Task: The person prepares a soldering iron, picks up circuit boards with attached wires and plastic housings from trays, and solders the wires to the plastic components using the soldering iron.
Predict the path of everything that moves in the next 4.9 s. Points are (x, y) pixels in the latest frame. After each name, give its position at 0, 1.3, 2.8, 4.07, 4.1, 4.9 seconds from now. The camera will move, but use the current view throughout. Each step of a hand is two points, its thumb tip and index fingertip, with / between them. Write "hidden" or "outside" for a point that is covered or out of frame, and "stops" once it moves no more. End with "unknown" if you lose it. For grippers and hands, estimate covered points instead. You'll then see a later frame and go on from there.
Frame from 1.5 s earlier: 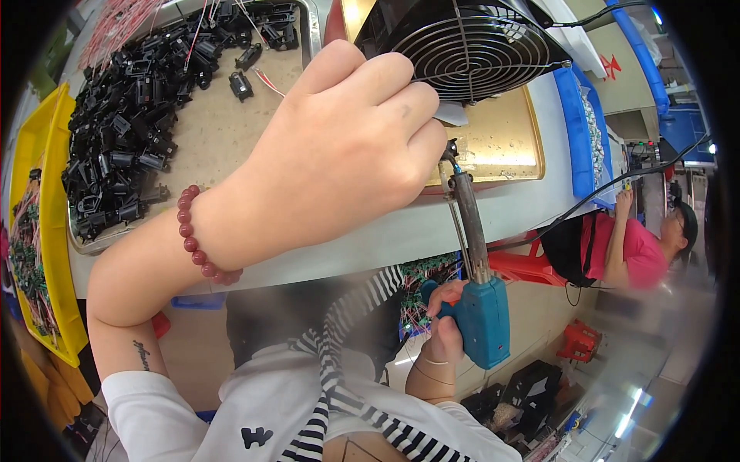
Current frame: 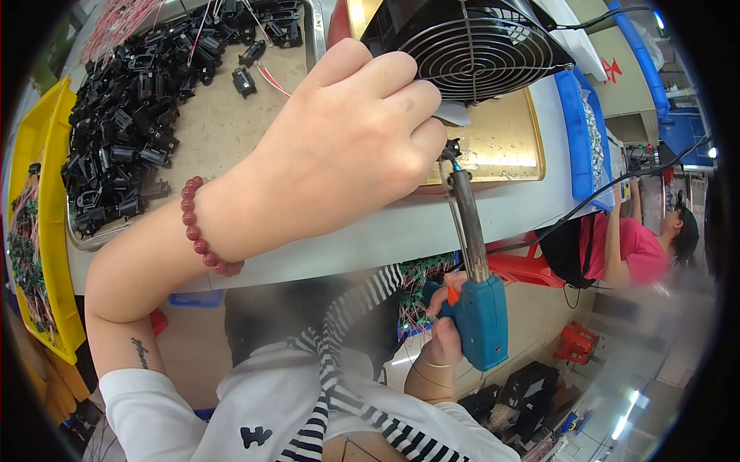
teal soldering gun: (480, 295) (490, 301) (500, 285) (489, 309) (488, 309) (482, 307)
green circuit board with wires: (274, 82) hidden (35, 200) hidden hidden hidden
black plastic housing: (451, 149) (439, 152) (36, 172) hidden hidden hidden
black plastic housing: (244, 81) (244, 81) (244, 81) (250, 88) (254, 86) (388, 145)
left hand: (395, 145)/(395, 144) (409, 149)/(403, 128) (31, 180)/(26, 197) (239, 95)/(247, 80) (242, 97)/(248, 83) (369, 161)/(384, 142)
right hand: (435, 312)/(449, 282) (456, 328)/(466, 283) (466, 306)/(480, 267) (459, 330)/(462, 293) (460, 331)/(464, 293) (456, 325)/(459, 291)

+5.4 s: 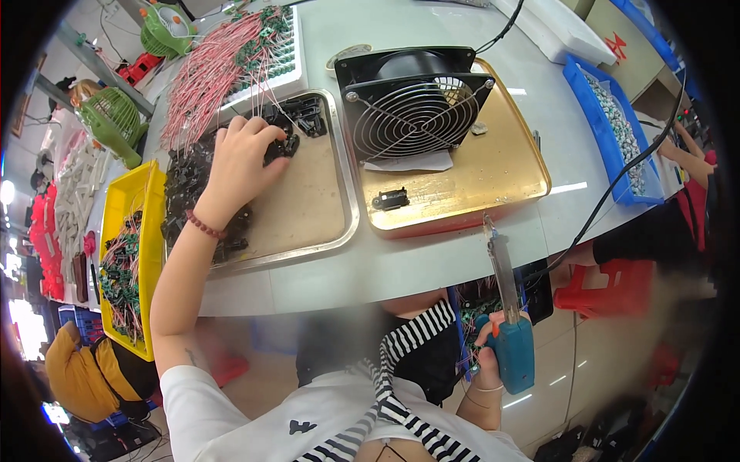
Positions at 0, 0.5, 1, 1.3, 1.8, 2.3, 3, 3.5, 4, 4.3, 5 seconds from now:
teal soldering gun: (512, 329) (511, 334) (512, 338) (515, 337) (516, 335) (515, 335) (527, 332) (523, 331) (520, 326) (513, 323) (513, 323)
black plastic housing: (284, 146) (301, 169) (307, 177) (310, 182) (391, 205) stops
left hand: (283, 159)/(281, 140) (312, 174)/(296, 168) (292, 174)/(292, 172) (294, 176)/(289, 175) (406, 205)/(412, 188) (416, 202)/(419, 188) (223, 107)/(225, 96) (211, 107)/(219, 90) (211, 91)/(221, 90) (219, 97)/(225, 96) (218, 88)/(220, 84)
right hand: (485, 347)/(492, 321) (479, 352)/(492, 322) (480, 352)/(493, 325) (483, 353)/(493, 327) (482, 349)/(495, 322) (485, 348)/(497, 320) (486, 346)/(510, 317) (488, 346)/(513, 315) (487, 343)/(503, 313) (482, 341)/(495, 318) (478, 344)/(499, 318)

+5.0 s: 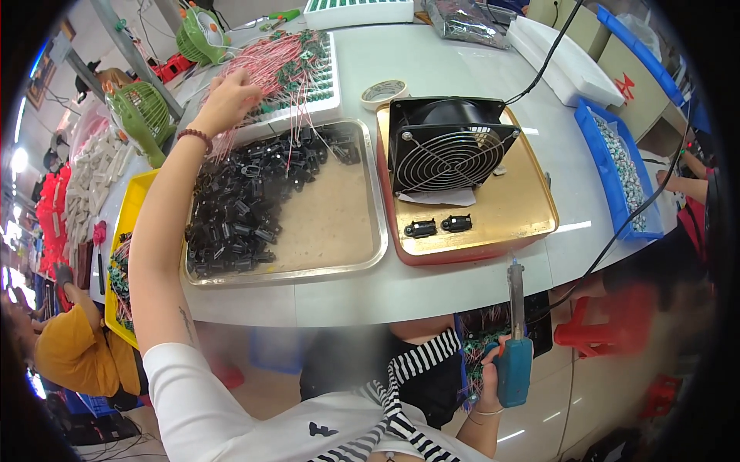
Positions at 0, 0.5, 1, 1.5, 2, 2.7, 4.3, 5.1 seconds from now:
green circuit board with wires: (252, 92) (195, 65) (119, 45) (333, 190) (342, 219) (347, 234) (393, 213) (394, 223)
left hand: (252, 103)/(254, 99) (205, 60)/(210, 57) (99, 44)/(110, 32) (345, 192)/(343, 194) (360, 264)/(353, 240) (352, 275)/(348, 254) (423, 223)/(418, 230) (424, 233)/(419, 244)
right hand: (484, 366)/(504, 344) (479, 367)/(505, 337) (475, 364)/(494, 344) (483, 371)/(493, 362) (482, 365)/(487, 361) (483, 365)/(491, 352) (473, 361)/(486, 338) (473, 364)/(489, 342)

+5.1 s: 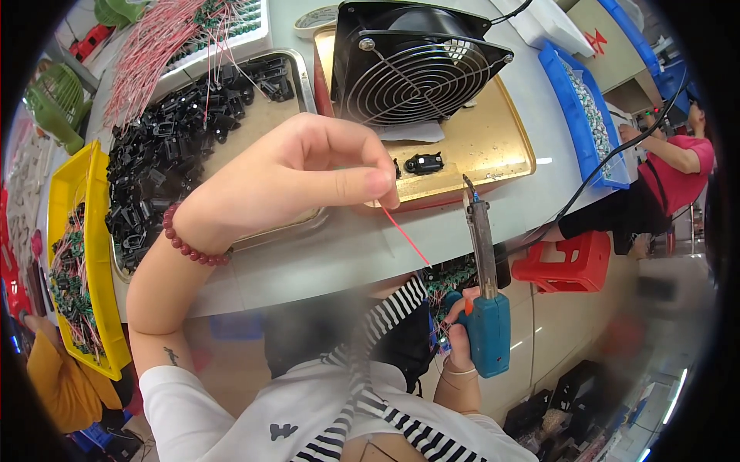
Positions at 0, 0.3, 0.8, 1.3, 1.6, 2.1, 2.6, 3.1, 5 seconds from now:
green circuit board with wires: (349, 170) (335, 169) (338, 169) (337, 156) (339, 153) (342, 154) (348, 159) (349, 159) (354, 163)
left hand: (394, 181)/(385, 195) (389, 181)/(381, 188) (384, 192)/(380, 194) (356, 162)/(354, 153) (357, 159)/(349, 153) (347, 164)/(343, 158) (355, 164)/(354, 156) stops
right hand: (453, 324)/(464, 296) (451, 324)/(463, 296) (453, 325)/(464, 296) (438, 325)/(454, 306) (431, 325)/(442, 306) (435, 308)/(435, 302) (431, 314)/(435, 306) (434, 309)/(437, 310) (435, 336)/(449, 289)

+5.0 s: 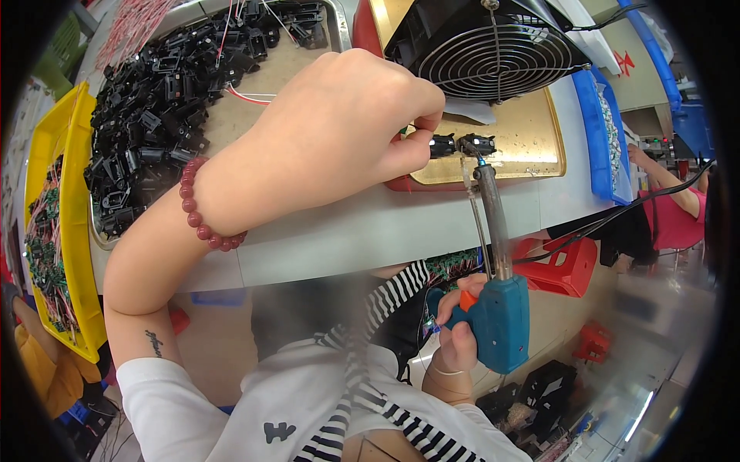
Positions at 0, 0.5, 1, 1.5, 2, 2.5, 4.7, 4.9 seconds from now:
green circuit board with wires: (402, 131) (403, 130) (408, 155) (413, 182) (371, 123) (426, 121) (409, 134) (410, 134)
left hand: (410, 133)/(410, 123) (411, 132)/(411, 123) (401, 154)/(402, 138) (384, 159)/(399, 149) (360, 158)/(382, 150) (394, 129)/(407, 120) (389, 145)/(394, 132) (391, 144)/(396, 133)
right hand: (451, 328)/(466, 279) (452, 327)/(468, 278) (469, 331)/(482, 284) (470, 330)/(482, 282) (474, 325)/(487, 276) (473, 326)/(484, 277) (452, 308)/(456, 302) (451, 308)/(455, 301)

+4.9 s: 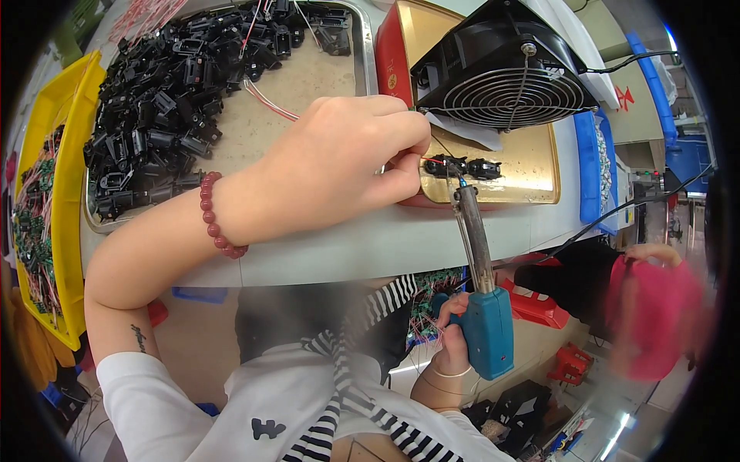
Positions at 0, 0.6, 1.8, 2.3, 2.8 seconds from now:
green circuit board with wires: (425, 152) (424, 151) (415, 113) (417, 112) (374, 142)
left hand: (406, 159)/(412, 150) (404, 158)/(409, 148) (406, 158)/(409, 151) (406, 158)/(409, 150) (404, 177)/(379, 144)
right hand: (442, 321)/(446, 315) (445, 326)/(456, 293) (448, 335)/(466, 290) (452, 336)/(470, 292) (461, 340)/(474, 295)

